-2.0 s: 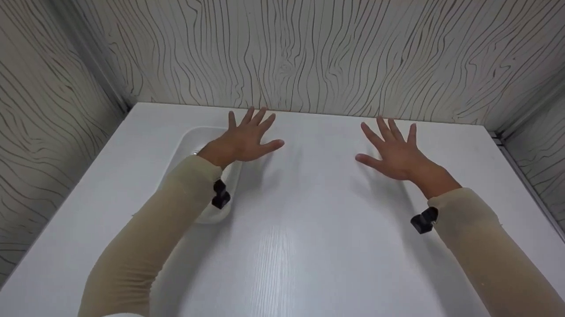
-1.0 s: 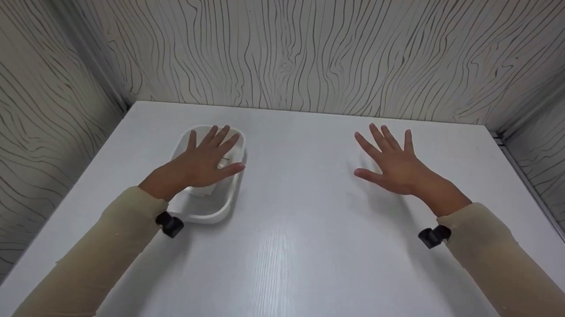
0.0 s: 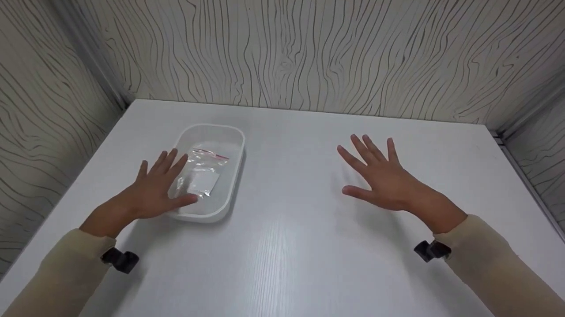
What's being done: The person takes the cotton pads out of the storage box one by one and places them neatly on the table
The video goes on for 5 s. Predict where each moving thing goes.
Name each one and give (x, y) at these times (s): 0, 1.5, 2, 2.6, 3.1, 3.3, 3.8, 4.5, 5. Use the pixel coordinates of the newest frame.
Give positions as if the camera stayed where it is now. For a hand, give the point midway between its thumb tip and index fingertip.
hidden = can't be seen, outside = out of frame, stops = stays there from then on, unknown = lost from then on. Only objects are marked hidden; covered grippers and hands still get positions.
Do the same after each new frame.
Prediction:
white plastic storage box: (207, 173) (205, 173) hidden hidden (234, 178) (237, 180) (247, 183) (261, 189) (266, 192)
clear zip bag with cotton pad: (204, 173) (204, 173) hidden hidden (228, 179) (232, 180) (242, 183) (256, 188) (261, 190)
right hand: (347, 176) (333, 176) (330, 174) (327, 171) (329, 168) (328, 168) (325, 170) (313, 170) (295, 162)

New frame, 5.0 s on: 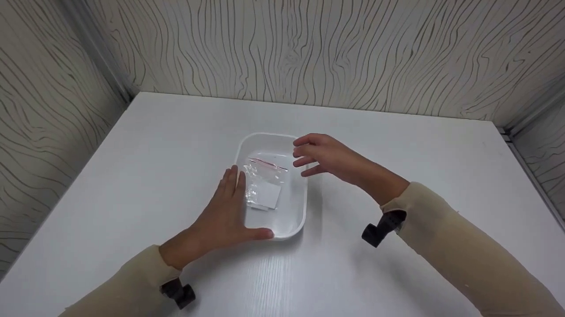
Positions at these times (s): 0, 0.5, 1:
right hand: (301, 156) (286, 154) (282, 157)

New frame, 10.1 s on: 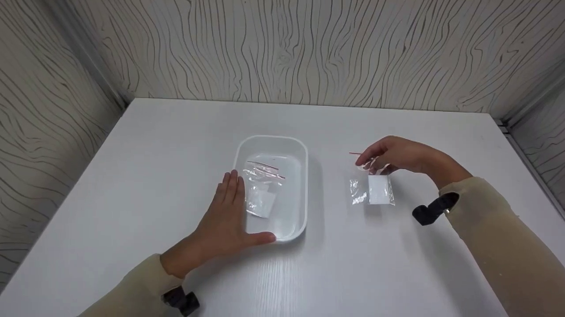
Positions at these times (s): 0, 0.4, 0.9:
clear zip bag with cotton pad: (371, 180) (381, 180) (399, 178)
right hand: (372, 174) (382, 175) (401, 174)

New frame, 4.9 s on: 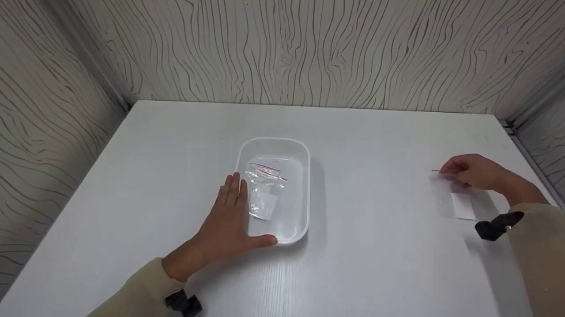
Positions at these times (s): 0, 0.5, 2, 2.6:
right hand: (454, 183) (459, 183) (462, 169) (457, 166)

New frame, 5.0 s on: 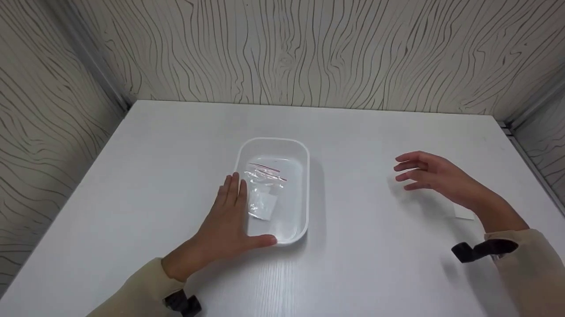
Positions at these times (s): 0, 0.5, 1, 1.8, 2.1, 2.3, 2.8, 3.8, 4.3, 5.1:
right hand: (406, 176) (396, 178) (389, 180) (377, 182) (373, 182) (370, 183) (360, 182) (335, 177) (320, 177) (295, 170)

